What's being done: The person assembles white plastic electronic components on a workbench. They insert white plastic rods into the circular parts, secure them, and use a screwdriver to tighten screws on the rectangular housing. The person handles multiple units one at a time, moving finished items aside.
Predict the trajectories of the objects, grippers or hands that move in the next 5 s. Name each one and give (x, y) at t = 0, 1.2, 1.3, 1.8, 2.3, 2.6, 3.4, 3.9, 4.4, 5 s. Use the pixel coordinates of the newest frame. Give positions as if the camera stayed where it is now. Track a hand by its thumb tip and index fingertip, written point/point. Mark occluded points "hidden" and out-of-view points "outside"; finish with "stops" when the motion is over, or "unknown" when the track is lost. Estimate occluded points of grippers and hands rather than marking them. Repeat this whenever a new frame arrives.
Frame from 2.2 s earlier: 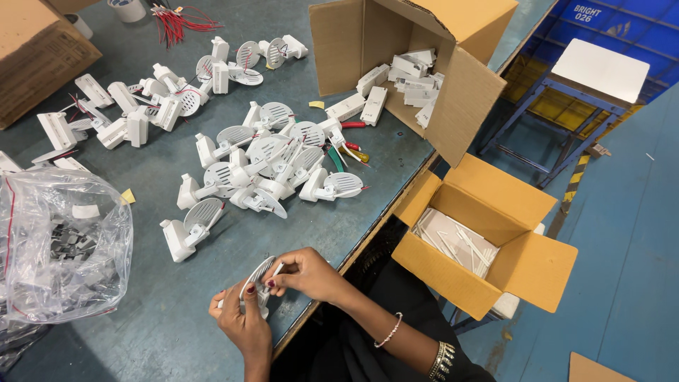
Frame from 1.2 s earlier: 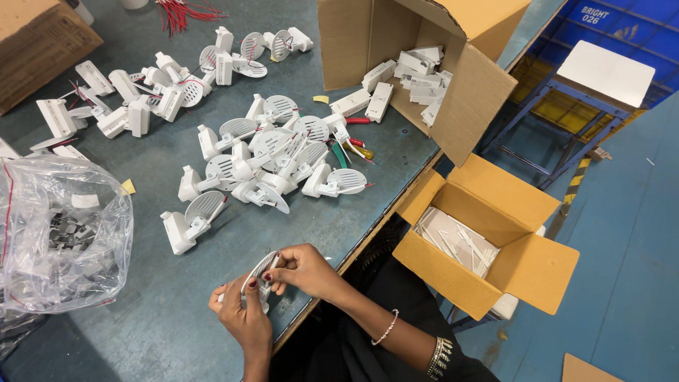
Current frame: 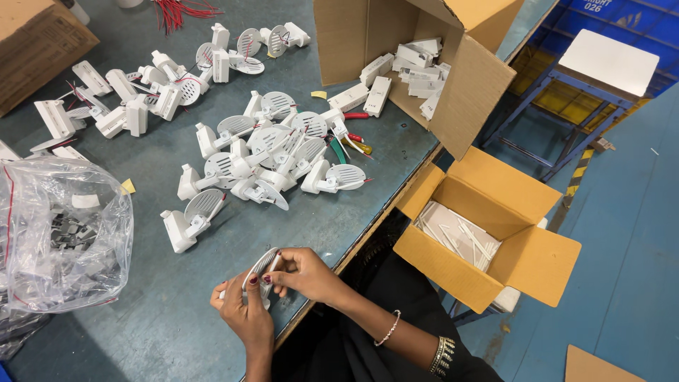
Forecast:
white plastic fixture with round slotted disc: (258, 280) (238, 284) (238, 284) (236, 284) (242, 270) (250, 274) (257, 270) (256, 261) stops
left hand: (253, 274)/(257, 268) (225, 285)/(238, 283) (222, 286)/(237, 285) (218, 290)/(234, 282) (233, 268)/(234, 265) (248, 269)/(250, 269) (251, 270)/(253, 269) (247, 264)/(247, 265) stops
right hand: (268, 277)/(268, 277) (242, 282)/(254, 280) (241, 282)/(255, 281) (279, 231)/(292, 241) (281, 235)/(280, 242) (276, 256)/(264, 252) (262, 262)/(262, 263) (268, 263)/(261, 260) (258, 260)/(259, 258) (262, 257)/(260, 254)

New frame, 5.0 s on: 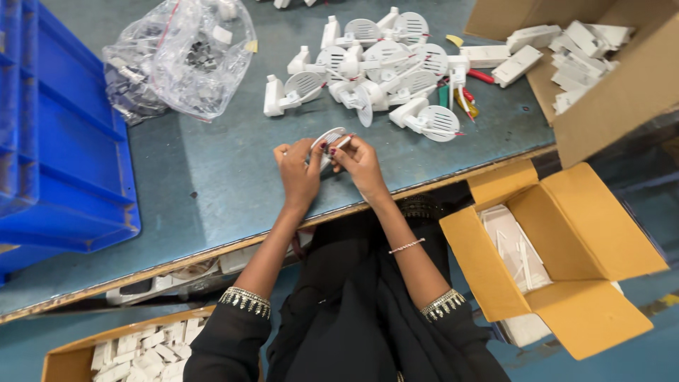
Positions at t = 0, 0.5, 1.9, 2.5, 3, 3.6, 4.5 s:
white plastic fixture with round slotted disc: (325, 149) (324, 151) (306, 169) (314, 166) (313, 171) (307, 172) (310, 158)
left hand: (320, 143)/(320, 146) (321, 146)/(323, 145) (311, 245)/(307, 240) (311, 243)/(304, 240) (317, 234)/(308, 232) (349, 268)/(343, 260) (345, 164)/(339, 163)
right hand: (334, 150)/(332, 147) (335, 152)/(333, 149) (326, 158)/(326, 159) (333, 156)/(332, 158) (332, 159)/(332, 161) (330, 161)/(326, 158) (360, 159)/(360, 159)

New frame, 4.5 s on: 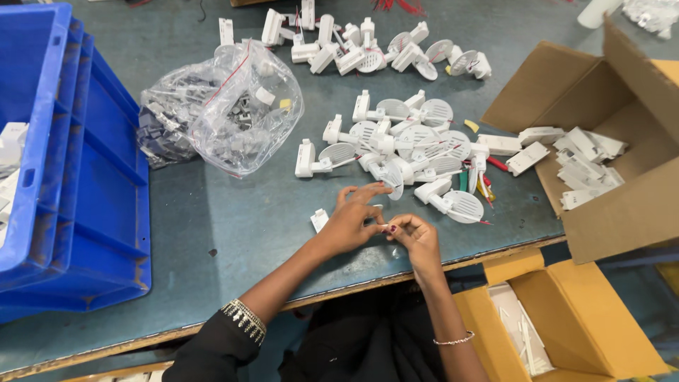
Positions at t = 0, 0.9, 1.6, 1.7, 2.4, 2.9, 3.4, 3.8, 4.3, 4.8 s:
white plastic fixture with round slotted disc: (345, 221) (347, 218) (346, 219) (346, 219) (342, 216) (340, 198) (339, 205) (338, 201) (335, 198) (336, 195)
left hand: (383, 233)/(376, 231) (381, 227)/(382, 217) (382, 226)/(379, 218) (382, 225)/(379, 218) (376, 223)/(377, 217) (369, 216)/(368, 211) (366, 215)/(364, 211) (366, 212)/(364, 210) (366, 208)/(363, 206) (367, 206)/(365, 204)
right hand: (393, 227)/(392, 226) (396, 220)/(394, 217) (393, 222)/(392, 218) (394, 221)/(392, 219) (396, 220)/(393, 220) (383, 214)/(381, 214) (357, 322)/(350, 322) (352, 248)/(360, 232) stops

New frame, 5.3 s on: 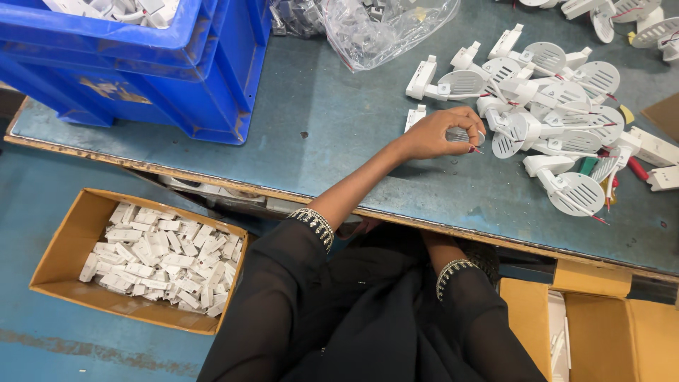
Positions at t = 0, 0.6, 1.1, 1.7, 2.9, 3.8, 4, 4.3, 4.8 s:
white plastic fixture with round slotted disc: (440, 128) (438, 129) (435, 128) (434, 127) (446, 134) (440, 141) (441, 140) (454, 138) (454, 140)
left hand: (469, 150)/(468, 148) (466, 150)/(464, 148) (462, 149)/(461, 146) (464, 148)/(462, 146) (472, 155)/(472, 150) (485, 160)/(491, 154) (487, 161)/(491, 155) (488, 160)/(487, 156) (482, 159)/(481, 152)
right hand: (413, 196)/(426, 187) (414, 197)/(426, 188) (415, 197)/(427, 188) (415, 197)/(426, 189) (407, 214)/(416, 205) (485, 168)/(483, 165) (484, 166)/(482, 165) (488, 164)/(486, 165) (521, 173)/(522, 168)

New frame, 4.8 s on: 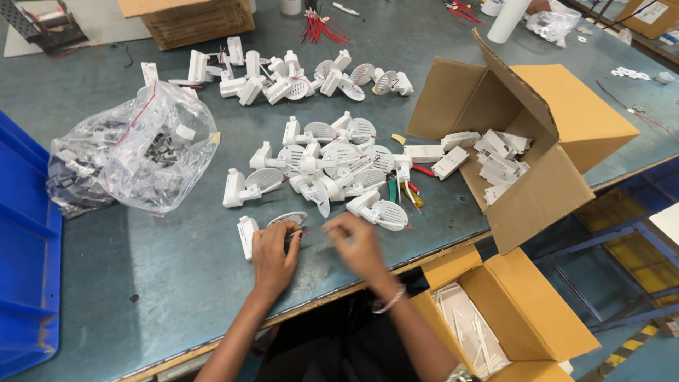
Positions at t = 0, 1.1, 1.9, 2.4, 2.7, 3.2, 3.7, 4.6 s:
white plastic fixture with round slotted disc: (267, 233) (266, 227) (264, 232) (252, 242) (250, 249) stops
white rectangular driver housing: (450, 162) (367, 237) (323, 251) (323, 251) (319, 254) (303, 268) (296, 270) (303, 272)
yellow-handled screwdriver: (414, 197) (414, 197) (420, 200) (538, 225) (347, 244) (321, 271) (310, 272) (332, 267)
left hand: (299, 235)/(295, 230) (298, 231)/(299, 227) (297, 236)/(297, 230) (286, 255)/(286, 247) (288, 261)/(287, 256) (285, 263)/(283, 258) (282, 260)/(280, 255) (281, 270)/(278, 262)
right hand: (337, 227)/(336, 223) (369, 249)/(380, 216) (415, 202)/(418, 193) (527, 215)/(529, 206) (331, 261)/(335, 232) (307, 270)/(304, 255) (295, 265)/(296, 256) (308, 280)/(305, 256)

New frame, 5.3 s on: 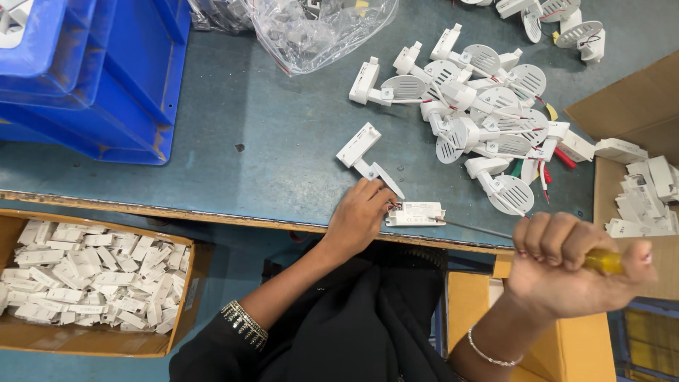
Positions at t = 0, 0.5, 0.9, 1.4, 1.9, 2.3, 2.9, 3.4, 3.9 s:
yellow-handled screwdriver: (541, 246) (487, 231) (483, 227) (477, 218) (476, 216) (480, 219) (482, 218) (481, 216) (489, 228)
right hand: (656, 254)/(570, 273) (558, 232)/(516, 251) (545, 225)/(510, 246) (534, 209)/(502, 237) (530, 206)/(499, 234) (541, 210)/(506, 237) (543, 208)/(509, 236) (539, 203)/(507, 232) (557, 217)/(515, 245)

